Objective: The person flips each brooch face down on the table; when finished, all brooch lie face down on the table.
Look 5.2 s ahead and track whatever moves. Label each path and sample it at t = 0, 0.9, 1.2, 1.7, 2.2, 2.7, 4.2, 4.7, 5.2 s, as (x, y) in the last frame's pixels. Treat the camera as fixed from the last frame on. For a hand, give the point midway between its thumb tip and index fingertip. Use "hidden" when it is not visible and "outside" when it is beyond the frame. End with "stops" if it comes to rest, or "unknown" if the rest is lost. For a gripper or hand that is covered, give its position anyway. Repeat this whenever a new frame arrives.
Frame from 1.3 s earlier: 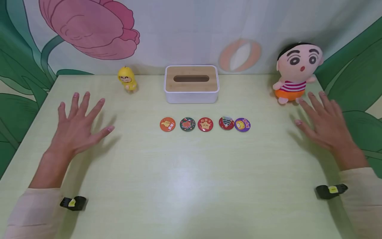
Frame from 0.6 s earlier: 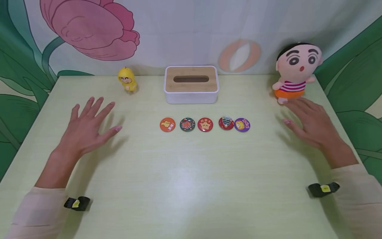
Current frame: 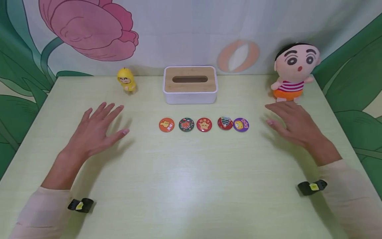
left hand: (131, 119) (141, 120) (145, 121) (150, 122) (155, 122) (159, 122) (165, 125) stops
right hand: (261, 116) (234, 118) (224, 118) (208, 121) (195, 121) (187, 120) (173, 124) stops

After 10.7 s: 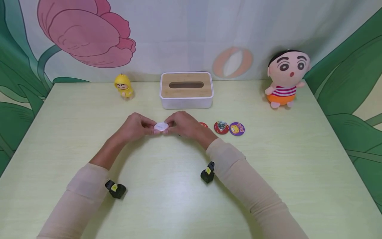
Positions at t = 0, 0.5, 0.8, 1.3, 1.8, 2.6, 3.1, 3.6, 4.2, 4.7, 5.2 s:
left hand: (160, 129) (161, 127) (160, 125) (158, 125) (157, 124) (173, 128) (180, 130) stops
right hand: (167, 130) (167, 127) (166, 126) (166, 126) (170, 123) (189, 121) (188, 127) stops

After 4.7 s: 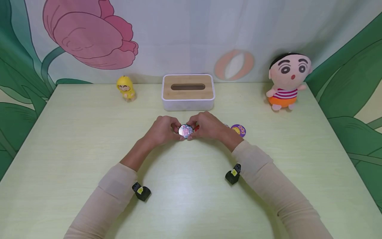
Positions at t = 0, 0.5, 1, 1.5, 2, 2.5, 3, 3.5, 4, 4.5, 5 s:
dark green round brooch: (186, 131) (184, 130) (183, 128) (183, 127) (182, 125) (182, 125) (183, 124) (181, 127) (182, 125) stops
left hand: (183, 134) (182, 132) (180, 130) (178, 127) stops
right hand: (187, 133) (187, 131) (186, 129) (186, 126) (188, 123) (188, 124) (188, 124) (186, 128) (185, 128) (186, 126) (185, 125)

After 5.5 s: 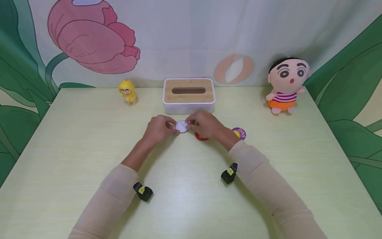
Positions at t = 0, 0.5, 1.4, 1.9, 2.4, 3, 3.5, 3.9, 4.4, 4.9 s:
left hand: (179, 128) (189, 129) (196, 133) (197, 132) (199, 133) (201, 134) (200, 133) (199, 133) (198, 131) (197, 129)
right hand: (187, 125) (199, 127) (207, 130) (205, 133) (204, 133) (205, 133) (204, 133) (205, 132) (205, 130) (205, 128)

